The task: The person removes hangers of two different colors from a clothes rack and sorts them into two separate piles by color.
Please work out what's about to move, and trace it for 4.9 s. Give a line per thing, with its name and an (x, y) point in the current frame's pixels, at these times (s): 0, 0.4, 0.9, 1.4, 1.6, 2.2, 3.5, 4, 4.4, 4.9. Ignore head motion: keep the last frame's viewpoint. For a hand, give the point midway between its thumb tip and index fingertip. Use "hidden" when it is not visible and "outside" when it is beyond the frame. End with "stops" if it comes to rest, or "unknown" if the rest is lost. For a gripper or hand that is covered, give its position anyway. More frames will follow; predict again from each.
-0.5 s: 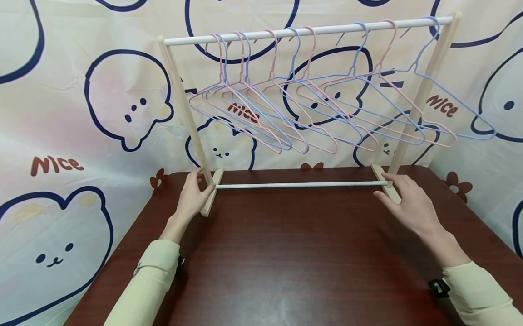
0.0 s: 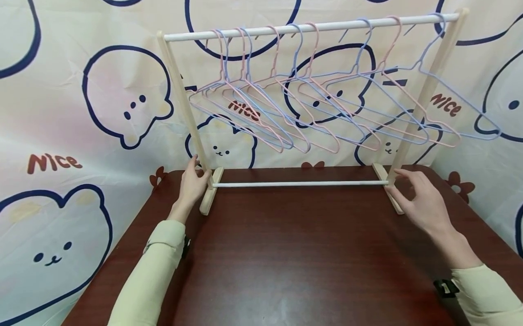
blue wire hanger: (418, 91) (418, 91) (418, 91) (418, 91) (418, 91) (418, 91) (418, 93) (419, 91) (429, 86) (449, 77)
right hand: (385, 180) (394, 179) (412, 172) (445, 161) (454, 153) (462, 138) (474, 125) (474, 124) (476, 124) (482, 131)

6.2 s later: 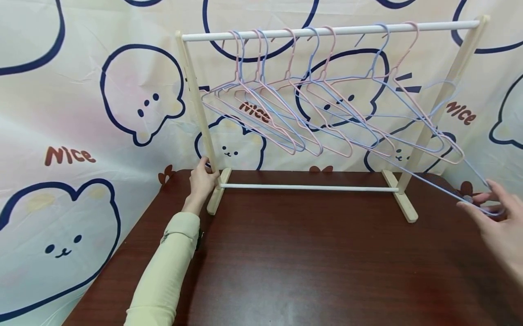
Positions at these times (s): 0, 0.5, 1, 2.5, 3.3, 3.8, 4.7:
blue wire hanger: (421, 148) (398, 173) (368, 198) (354, 232) stops
right hand: (469, 191) (450, 211) (427, 230) (412, 258) (412, 261) (413, 246) (439, 178)

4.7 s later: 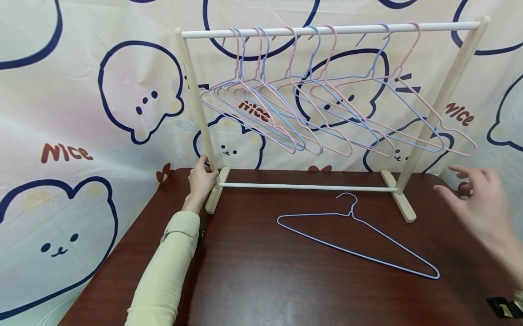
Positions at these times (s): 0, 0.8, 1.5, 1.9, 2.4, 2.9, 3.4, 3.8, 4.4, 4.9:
pink wire hanger: (395, 100) (395, 100) (392, 101) (392, 102) (407, 96) (416, 103) (404, 125) (384, 137) (365, 154) (332, 175)
right hand: (439, 179) (452, 143) (442, 143) (443, 144) (457, 141) (459, 153) (445, 174) (433, 186) (413, 198) (380, 214)

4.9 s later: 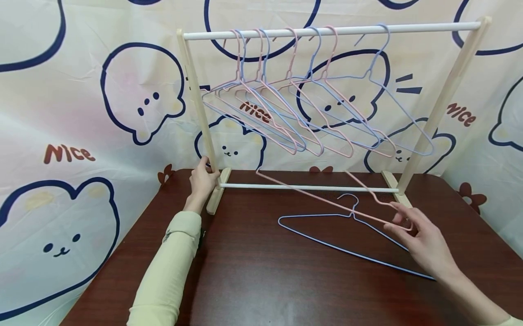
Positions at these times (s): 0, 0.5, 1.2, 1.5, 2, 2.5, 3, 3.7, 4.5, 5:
pink wire hanger: (333, 176) (298, 202) (270, 227) (264, 234) (264, 238) stops
right hand: (381, 215) (350, 230) (318, 245) (312, 254) (312, 261) (319, 253) (336, 217) (371, 183) (415, 154) (422, 141)

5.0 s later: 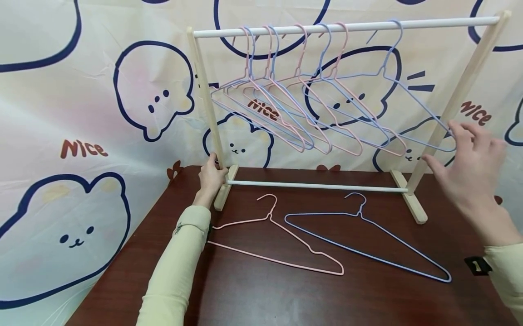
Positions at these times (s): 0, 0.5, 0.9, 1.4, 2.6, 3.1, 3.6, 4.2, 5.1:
blue wire hanger: (383, 99) (382, 100) (381, 100) (398, 89) (397, 131) (387, 159) (375, 194) (363, 212) (363, 228)
right hand: (434, 141) (430, 136) (432, 135) (445, 133) (446, 179) (440, 203) (437, 229) (428, 246) (428, 260)

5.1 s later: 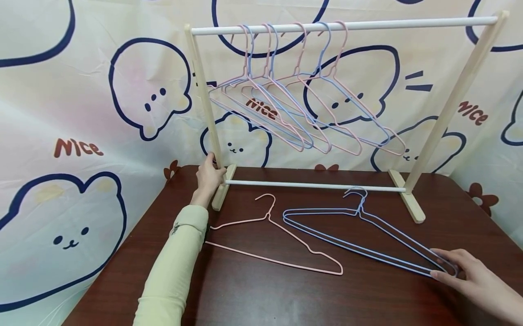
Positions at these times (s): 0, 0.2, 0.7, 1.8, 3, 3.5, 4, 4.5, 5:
pink wire hanger: (336, 99) (336, 99) (336, 99) (336, 99) (334, 99) (333, 99) (340, 95) (349, 97) (350, 116)
right hand: (426, 260) (423, 263) (414, 257) (394, 181) (380, 139) (381, 134) (387, 134) (394, 142) (393, 158)

